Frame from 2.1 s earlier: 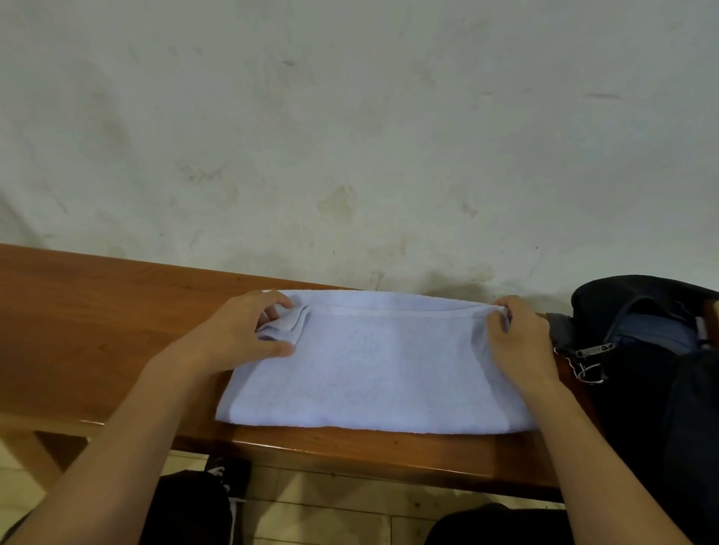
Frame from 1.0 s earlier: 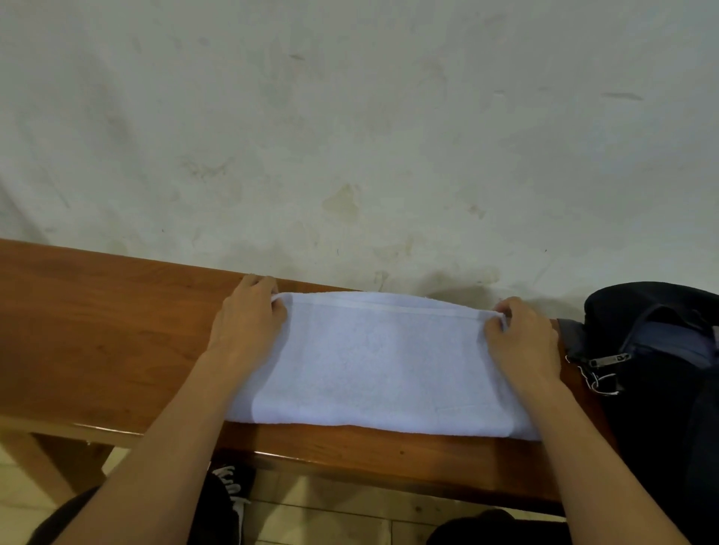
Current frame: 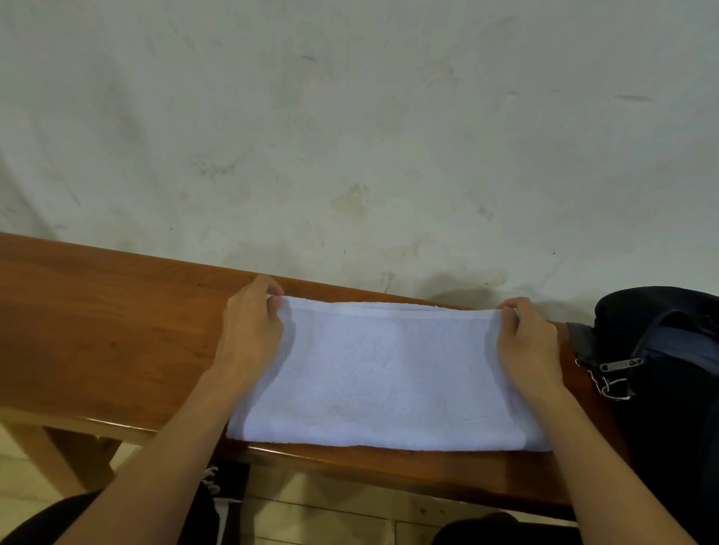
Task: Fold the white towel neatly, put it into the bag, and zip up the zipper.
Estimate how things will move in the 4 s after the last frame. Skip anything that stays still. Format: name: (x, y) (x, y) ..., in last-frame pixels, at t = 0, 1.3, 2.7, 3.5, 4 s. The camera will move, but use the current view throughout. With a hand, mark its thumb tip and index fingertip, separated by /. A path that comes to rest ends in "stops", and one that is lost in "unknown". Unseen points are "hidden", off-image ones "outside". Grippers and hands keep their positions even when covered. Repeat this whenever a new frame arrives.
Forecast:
white towel: (389, 376) (391, 404) (383, 276) (367, 349) (366, 354)
left hand: (270, 294)/(279, 297) (276, 327)/(273, 329) (212, 258)/(227, 239) (305, 419)/(297, 386) (304, 410)/(303, 411)
right hand: (513, 311)/(501, 313) (504, 323)/(510, 332) (519, 290)/(531, 286) (438, 403)/(447, 380) (446, 422)/(454, 424)

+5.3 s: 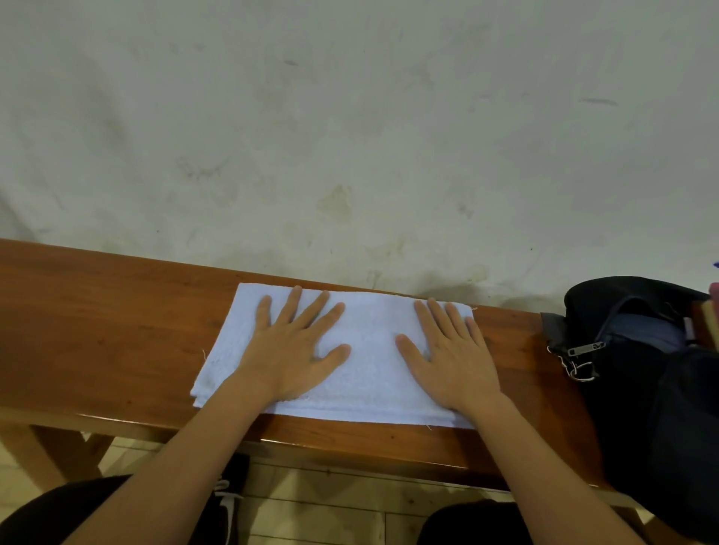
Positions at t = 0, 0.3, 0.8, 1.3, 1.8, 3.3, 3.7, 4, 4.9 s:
white towel: (359, 356) (357, 361) (357, 361) (357, 361) (355, 363) (310, 351) (348, 357) stops
left hand: (345, 344)/(341, 295) (340, 350)/(340, 306) (352, 357)/(349, 304) (289, 318)/(255, 283) (281, 325)/(253, 287) (290, 265)/(295, 222) (371, 327)/(364, 263) (379, 338)/(367, 280) (385, 347)/(382, 281)
right hand: (403, 338)/(420, 297) (403, 342)/(418, 298) (366, 340)/(379, 297) (360, 356)/(376, 304) (359, 359)/(374, 304) (310, 365)/(340, 294) (353, 352)/(366, 300) (366, 339)/(379, 296) (403, 334)/(401, 319)

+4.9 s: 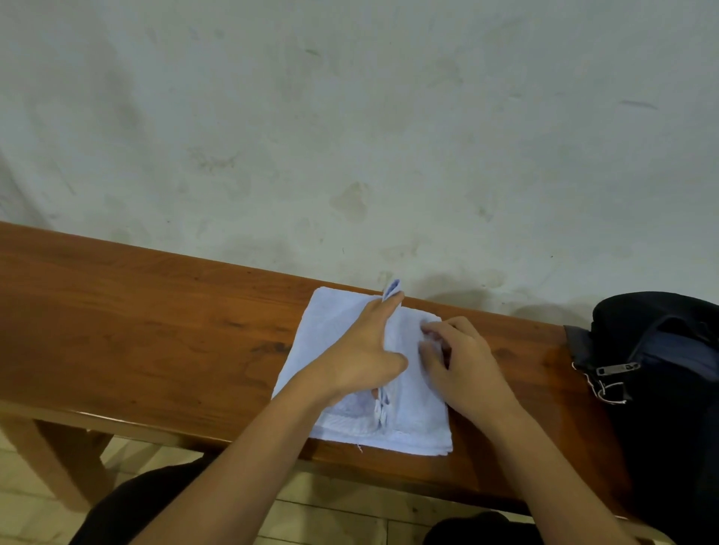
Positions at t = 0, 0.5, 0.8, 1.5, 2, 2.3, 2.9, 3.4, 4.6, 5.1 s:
white towel: (365, 369) (368, 370) (370, 371) (393, 417) (343, 424) (343, 432) (345, 430) (352, 420) stops
left hand: (403, 357)/(402, 286) (428, 362)/(432, 288) (432, 339)/(444, 298) (344, 368)/(334, 360) (300, 365)/(275, 361) (354, 351)/(357, 334) (347, 344)/(340, 342) (343, 336)/(346, 329) (338, 353)/(331, 350) (347, 333)/(345, 331)
right hand: (421, 343)/(419, 326) (417, 351)/(416, 326) (441, 336)/(437, 359) (432, 343)/(449, 337) (395, 370)/(410, 367) (390, 374)/(412, 375) (415, 381)/(428, 386) (424, 361)/(419, 345) (415, 374)/(417, 370) (427, 363)/(430, 358)

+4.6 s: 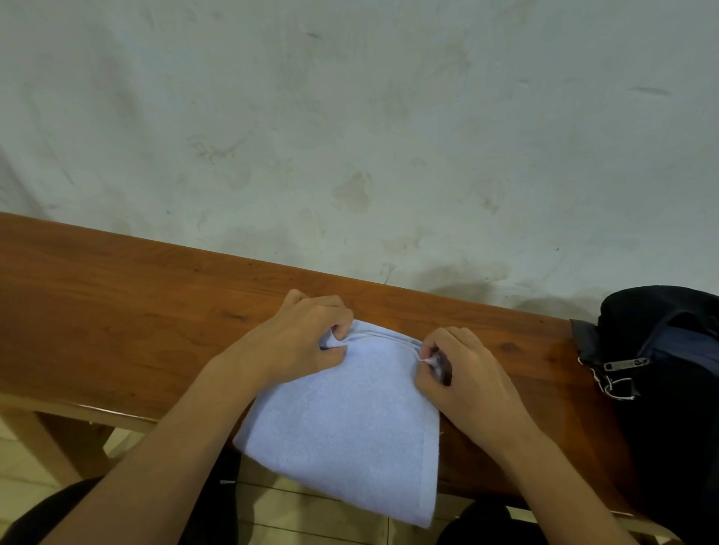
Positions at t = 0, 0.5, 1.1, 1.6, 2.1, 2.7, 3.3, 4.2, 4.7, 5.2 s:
white towel: (351, 418) (354, 416) (390, 382) (398, 379) (395, 379) (407, 371) (401, 375) (406, 378) (420, 373) (548, 347)
left hand: (340, 347)/(333, 344) (350, 326)/(347, 324) (355, 323)/(352, 301) (364, 323)/(348, 303) (348, 341)/(347, 310) (338, 308)/(337, 290) (387, 407)/(380, 310) (382, 353)/(356, 303) (378, 331)/(383, 300) (457, 316)/(455, 274)
right hand: (418, 368)/(420, 364) (430, 357)/(434, 353) (455, 336)/(451, 324) (391, 382)/(390, 324) (388, 381)/(394, 319) (411, 366)/(414, 310) (423, 340)/(432, 348) (426, 345)/(459, 339) (444, 335)/(466, 331) (539, 313)/(523, 288)

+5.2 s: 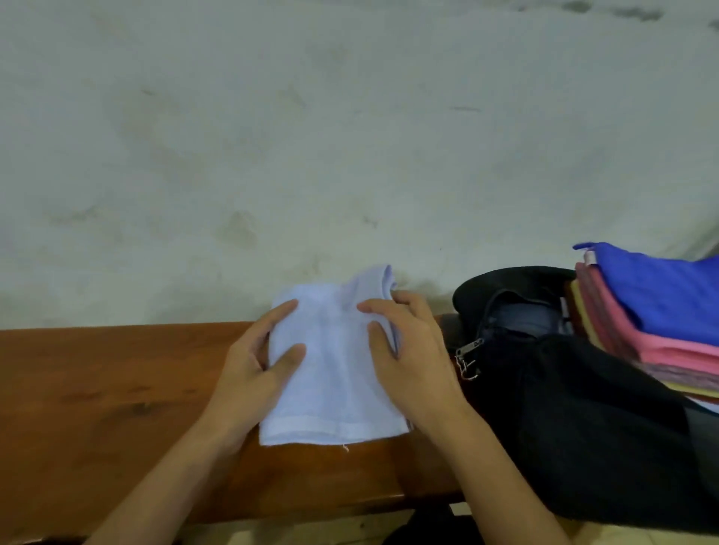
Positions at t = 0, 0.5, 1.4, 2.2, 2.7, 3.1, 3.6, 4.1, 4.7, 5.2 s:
white towel: (334, 362) outside outside outside stops
black duffel bag: (595, 405) (595, 405) (595, 405) (604, 410) (618, 401) (680, 373) (646, 396) (647, 406) (671, 415) (676, 415)
left hand: (304, 342)/(299, 302) (546, 258)/(541, 211) (680, 297)/(656, 256) (546, 299)/(553, 274) (546, 250)/(554, 247) (627, 180)/(628, 188) (574, 276)/(578, 277) (491, 306)/(472, 331) (501, 314)/(497, 337) (512, 306)/(506, 332)
right hand: (372, 322)/(358, 302) (634, 251)/(614, 233) (663, 265)/(654, 251) (664, 285)/(641, 252) (647, 289)/(640, 256) (642, 291)/(638, 257) (660, 283)/(686, 249) (659, 284)/(667, 267) (656, 267)/(643, 256) (662, 369)/(648, 386)

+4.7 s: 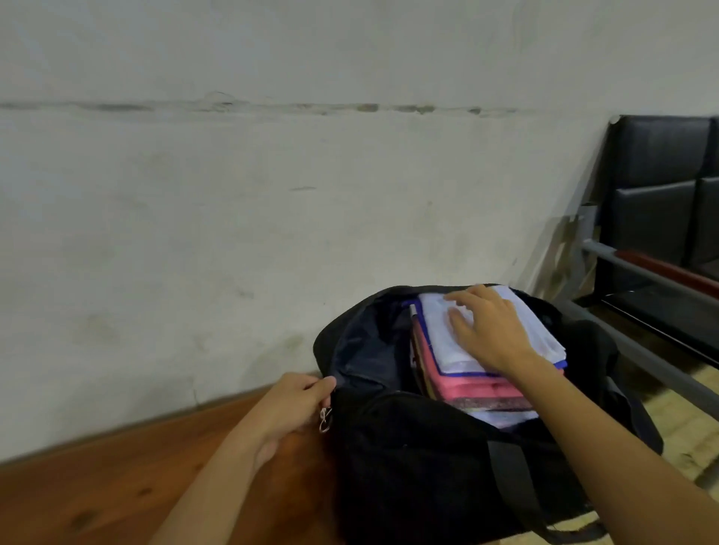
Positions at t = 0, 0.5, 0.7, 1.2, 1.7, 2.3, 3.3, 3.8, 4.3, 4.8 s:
black duffel bag: (477, 433) (477, 434) (478, 420) (474, 418) (478, 412) (478, 412) (481, 413) (483, 407) (472, 402) (468, 390)
left hand: (333, 379)/(324, 405) (336, 372)/(326, 401) (353, 361)/(342, 392) (346, 357)/(338, 389) (371, 348)/(364, 384) (360, 339)/(353, 373) (364, 370)/(352, 350) (360, 360)/(354, 365) (350, 378)/(341, 381) (492, 302)/(474, 284)
right hand: (449, 309)/(443, 300) (439, 406)/(436, 422) (470, 363)/(488, 381) (540, 389)/(529, 386) (617, 382)/(608, 346) (548, 326)/(532, 323) (346, 346)/(362, 368) (398, 302)/(406, 322) (485, 279)/(486, 295) (489, 276)/(490, 286)

